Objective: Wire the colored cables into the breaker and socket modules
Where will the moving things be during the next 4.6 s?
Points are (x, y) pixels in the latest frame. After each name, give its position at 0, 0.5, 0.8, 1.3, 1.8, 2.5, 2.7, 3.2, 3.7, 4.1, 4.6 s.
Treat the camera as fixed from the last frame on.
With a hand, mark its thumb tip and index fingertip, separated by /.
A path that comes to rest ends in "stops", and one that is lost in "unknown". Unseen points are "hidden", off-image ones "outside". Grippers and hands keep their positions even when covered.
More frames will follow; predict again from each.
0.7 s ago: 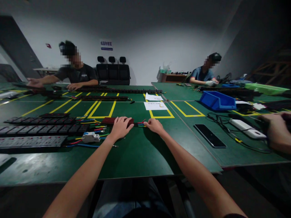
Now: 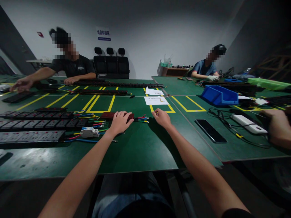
right hand: (153, 112)/(154, 115) (147, 117)/(149, 120) (147, 118)/(149, 120) (147, 118)/(148, 119) (147, 118)/(147, 119) (147, 118)/(145, 115) (147, 118)/(145, 117) (147, 118)/(146, 118) (151, 120)/(149, 118) (147, 121)/(147, 121) (149, 115)/(149, 116)

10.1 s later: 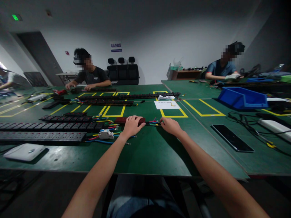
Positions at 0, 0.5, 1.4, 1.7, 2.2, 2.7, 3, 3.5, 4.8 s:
right hand: (162, 123)/(161, 122) (162, 123)/(161, 122) (162, 122)/(160, 122) (162, 123)/(160, 123) (160, 123)/(160, 125) (158, 125)/(157, 127) (162, 122)/(160, 124) stops

